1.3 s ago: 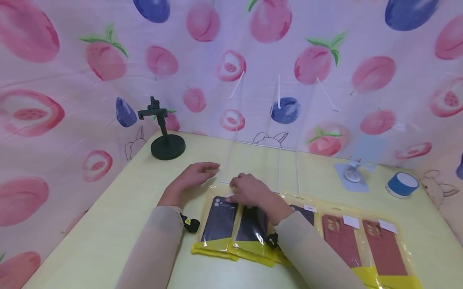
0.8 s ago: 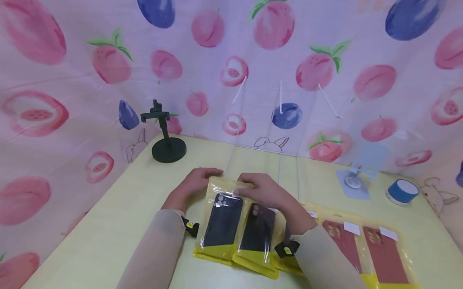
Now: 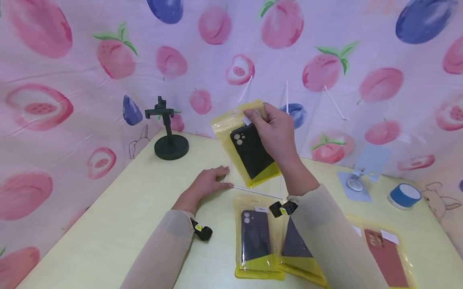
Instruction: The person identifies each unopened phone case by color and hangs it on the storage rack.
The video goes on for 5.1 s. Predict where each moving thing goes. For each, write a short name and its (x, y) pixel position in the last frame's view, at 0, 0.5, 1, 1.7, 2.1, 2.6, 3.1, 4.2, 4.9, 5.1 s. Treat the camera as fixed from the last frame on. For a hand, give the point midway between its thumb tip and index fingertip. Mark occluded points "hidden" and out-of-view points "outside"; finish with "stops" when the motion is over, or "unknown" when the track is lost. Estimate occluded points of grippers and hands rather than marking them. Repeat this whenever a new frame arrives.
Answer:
black phone case in yellow pouch: (250, 147) (249, 137) (247, 135) (242, 113) stops
right hand: (252, 121) (251, 112) (251, 110) (256, 104) (258, 113) (268, 135) (258, 181) (264, 202) (264, 200) (264, 198)

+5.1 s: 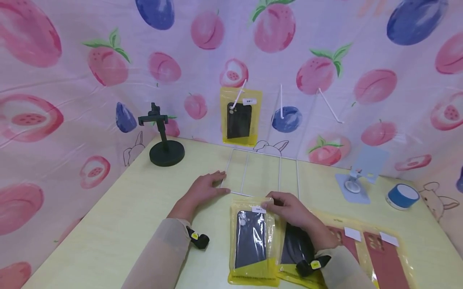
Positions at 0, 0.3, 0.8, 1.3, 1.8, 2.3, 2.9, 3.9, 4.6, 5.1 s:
black phone case in yellow pouch: (252, 239) (251, 234) (259, 197) (249, 184) (242, 154) (240, 142) (240, 140) (242, 127) (240, 124) (237, 123)
right hand: (261, 202) (262, 196) (266, 169) (255, 155) (244, 128) (242, 112) (241, 110) (248, 106) (256, 112) (259, 125)

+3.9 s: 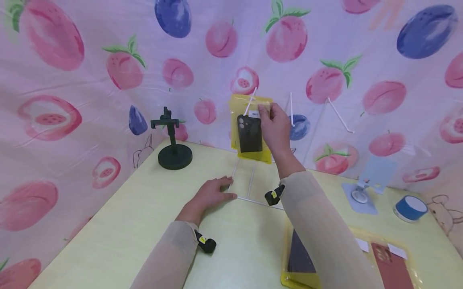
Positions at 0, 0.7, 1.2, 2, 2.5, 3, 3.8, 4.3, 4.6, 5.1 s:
black phone case in yellow pouch: (300, 256) (300, 256) (300, 256) (300, 256) (300, 256) (300, 256) (306, 254) (305, 254) (305, 251) (305, 242)
right hand: (259, 113) (266, 118) (268, 131) (285, 153) (303, 180) (305, 211) (304, 220) (305, 218) (304, 214) (312, 204)

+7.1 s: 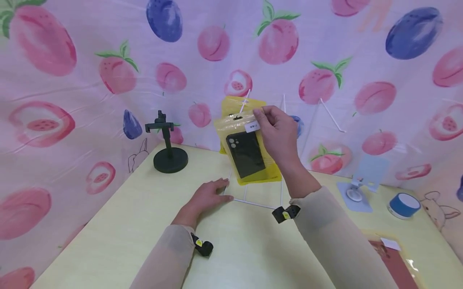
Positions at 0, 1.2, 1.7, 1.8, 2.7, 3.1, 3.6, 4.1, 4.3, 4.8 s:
black phone case in yellow pouch: (247, 150) (242, 141) (240, 134) stops
right hand: (252, 116) (250, 114) (253, 114) (254, 114) (274, 139) (287, 150) (338, 196) (339, 225) (334, 226) (343, 225)

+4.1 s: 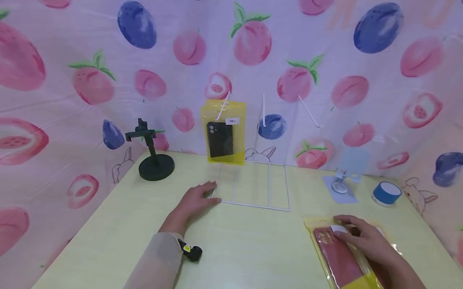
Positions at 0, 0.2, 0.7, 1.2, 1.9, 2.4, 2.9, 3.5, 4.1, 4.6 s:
red phone case in yellow pouch: (339, 258) (339, 258) (337, 259) (336, 259) (342, 255) (337, 246) (311, 207) (273, 160) (266, 157) (267, 141)
right hand: (325, 218) (321, 220) (330, 218) (332, 216) (337, 209) (337, 198) (316, 169) (283, 131) (276, 125) (274, 117)

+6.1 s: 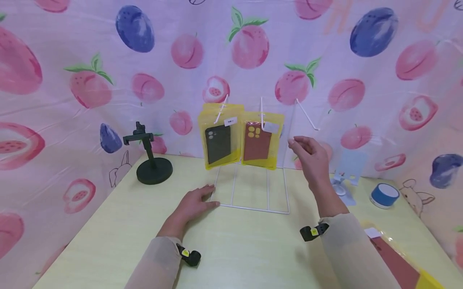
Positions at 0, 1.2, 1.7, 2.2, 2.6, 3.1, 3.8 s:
red phone case in yellow pouch: (396, 260) (396, 260) (396, 260) (396, 260) (391, 257) (389, 232) (316, 203)
right hand: (287, 140) (317, 164) (340, 188) (373, 226) (369, 232) (374, 226) (324, 194)

